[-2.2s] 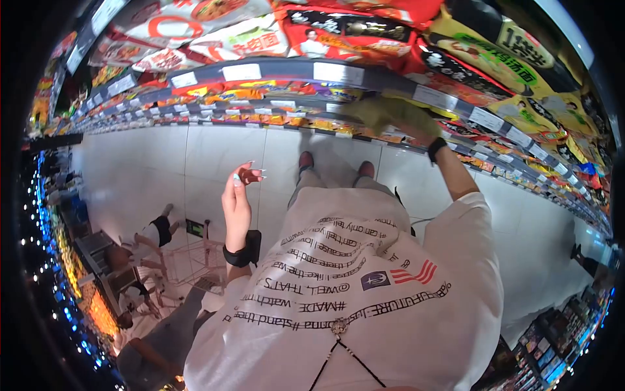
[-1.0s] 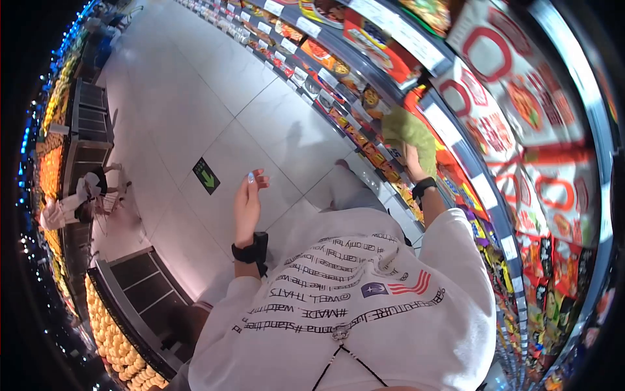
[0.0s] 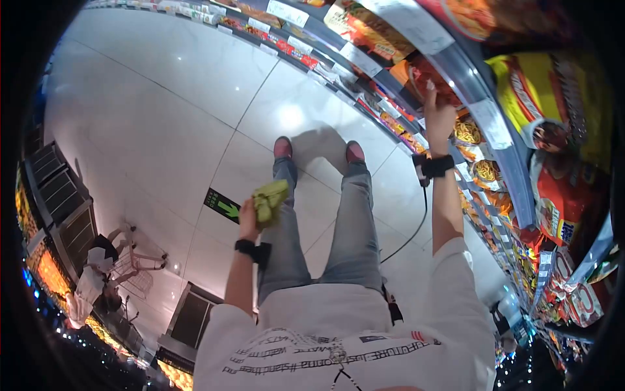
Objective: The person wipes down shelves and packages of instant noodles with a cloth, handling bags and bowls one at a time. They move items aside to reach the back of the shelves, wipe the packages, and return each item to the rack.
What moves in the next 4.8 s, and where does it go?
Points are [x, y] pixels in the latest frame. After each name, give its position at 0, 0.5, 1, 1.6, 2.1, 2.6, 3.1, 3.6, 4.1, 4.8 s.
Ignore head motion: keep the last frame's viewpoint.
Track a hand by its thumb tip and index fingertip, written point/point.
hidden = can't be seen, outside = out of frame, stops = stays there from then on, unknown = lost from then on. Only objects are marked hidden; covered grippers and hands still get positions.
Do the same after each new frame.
green cleaning cloth: [270, 200] [227, 205] [267, 180] [222, 105] [171, 90] [132, 170] [133, 124] [115, 167] [108, 133] [71, 177]
left hand: [251, 198]/[260, 197] [212, 198]/[218, 200] [246, 166]/[251, 166] [201, 101]/[210, 103] [154, 81]/[161, 88] [117, 164]/[126, 171] [125, 111]/[129, 117] [103, 161]/[109, 166] [98, 120]/[105, 126] [78, 161]/[82, 165]
right hand: [431, 87]/[433, 102] [437, 70]/[430, 80] [403, 51]/[397, 71] outside [300, 4]/[309, 23] outside outside outside/[224, 3] unknown

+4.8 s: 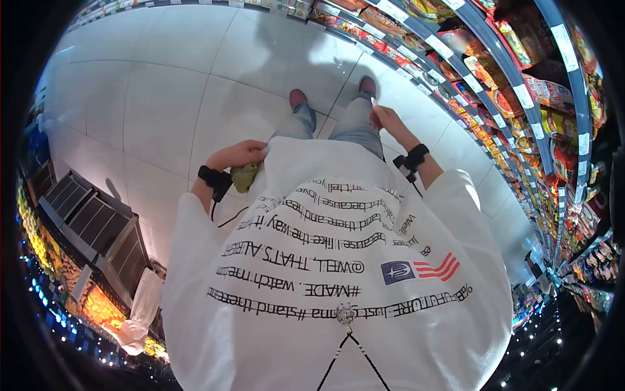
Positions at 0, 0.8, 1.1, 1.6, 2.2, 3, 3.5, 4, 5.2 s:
green cleaning cloth: [244, 176] [248, 162] [244, 151] [243, 112] [374, 101] [452, 146] [465, 126] [456, 136] [453, 165]
left hand: [267, 154]/[264, 159] [276, 128]/[260, 142] [267, 114]/[254, 130] [231, 85]/[246, 87] [363, 92]/[360, 87] [439, 63]/[438, 57] [438, 57]/[436, 53] [431, 50]/[428, 50] [432, 82]/[429, 79]
right hand: [374, 102]/[372, 120] [401, 111]/[387, 121] [401, 107]/[385, 116] [383, 94]/[369, 101] [385, 97]/[370, 96] [461, 147]/[457, 145] [474, 127]/[469, 124] [466, 139]/[461, 134] [460, 175]/[459, 167]

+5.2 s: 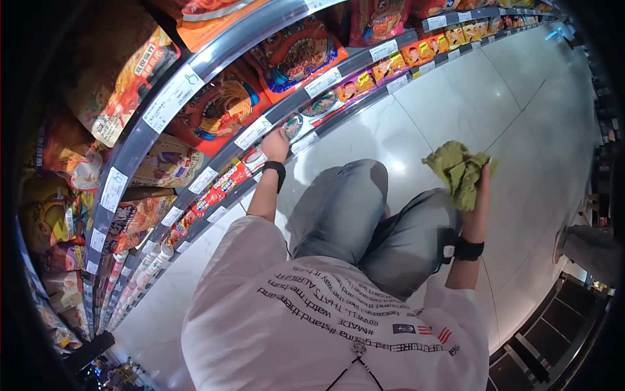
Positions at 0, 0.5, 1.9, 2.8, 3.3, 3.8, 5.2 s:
green cleaning cloth: [459, 171] [465, 169] [466, 179] [487, 277] [519, 268] [567, 199] [570, 130]
left hand: [285, 129]/[281, 131] [349, 88]/[342, 83] [342, 41]/[347, 34] [357, 75]/[352, 65] [571, 116]/[566, 118] [521, 46]/[516, 46] [499, 31]/[495, 26]
right hand: [488, 165]/[469, 156] [491, 172]/[474, 156] [490, 181]/[477, 167] [501, 272]/[494, 275] [527, 251]/[514, 262] [564, 189]/[560, 198] [568, 127]/[567, 132]

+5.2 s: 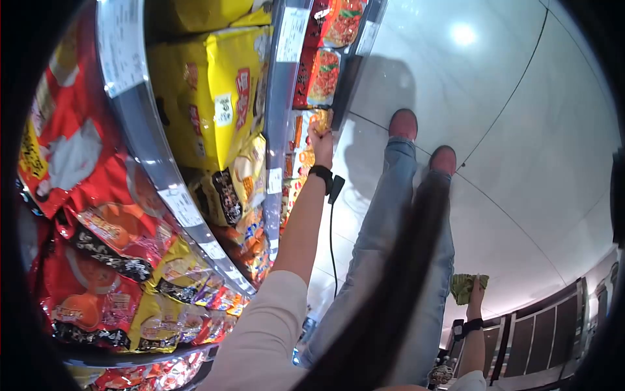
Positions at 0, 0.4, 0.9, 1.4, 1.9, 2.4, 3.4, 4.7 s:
green cleaning cloth: [466, 287] [462, 281] [452, 275] [449, 275] [534, 232] [603, 199] hidden hidden
left hand: [329, 134]/[319, 123] [311, 74]/[301, 78] [300, 57]/[288, 63] [313, 63]/[291, 63] outside outside unknown
right hand: [479, 276]/[472, 278] [478, 272]/[471, 272] [461, 266]/[455, 267] [458, 267]/[452, 266] [530, 226]/[518, 231] [603, 184]/[593, 192] unknown

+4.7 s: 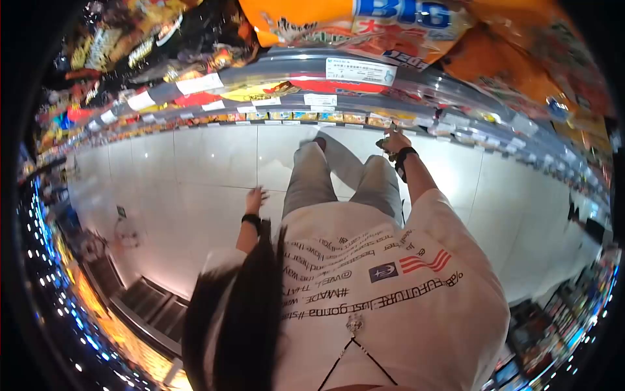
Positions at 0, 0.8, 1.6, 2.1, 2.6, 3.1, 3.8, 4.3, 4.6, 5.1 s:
green cleaning cloth: [389, 139] [433, 166] [424, 173] [539, 183] [542, 194] [567, 236] [580, 192] [578, 186] [578, 193] [594, 197]
left hand: [259, 187]/[263, 187] outside [546, 234]/[592, 196] unknown
right hand: [380, 145]/[385, 133] [426, 165]/[429, 153] [425, 183]/[435, 158] [547, 151]/[559, 139] [545, 162]/[556, 143] [573, 227]/[573, 215] [595, 180]/[596, 166] [596, 172]/[592, 156] [593, 176]/[591, 162] [600, 208]/[600, 204]

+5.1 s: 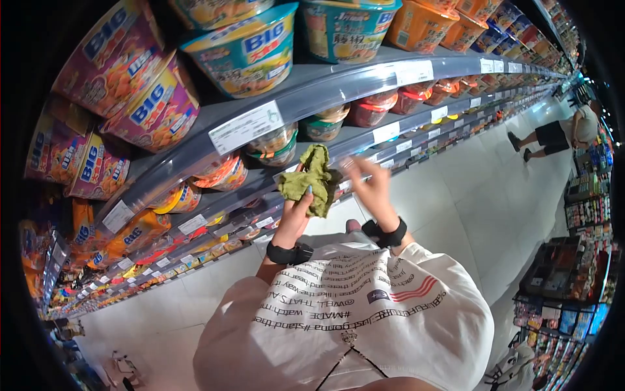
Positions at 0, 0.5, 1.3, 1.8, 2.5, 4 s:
green cleaning cloth: [311, 181] [349, 183] [356, 158] [378, 136] hidden [365, 214]
red instant noodle bowl: [376, 102] [385, 103] [407, 122] [428, 168] [409, 118] [382, 98]
left hand: [310, 191]/[303, 167] [342, 193]/[335, 180] [366, 183]/[343, 150] [368, 154]/[376, 140] [394, 306]/[390, 323] [324, 197]/[355, 184]
right hand: [350, 170]/[349, 163] [373, 90]/[406, 71] [397, 151]/[445, 135] [452, 175]/[466, 156] [418, 137]/[447, 112] [440, 78]/[462, 73]

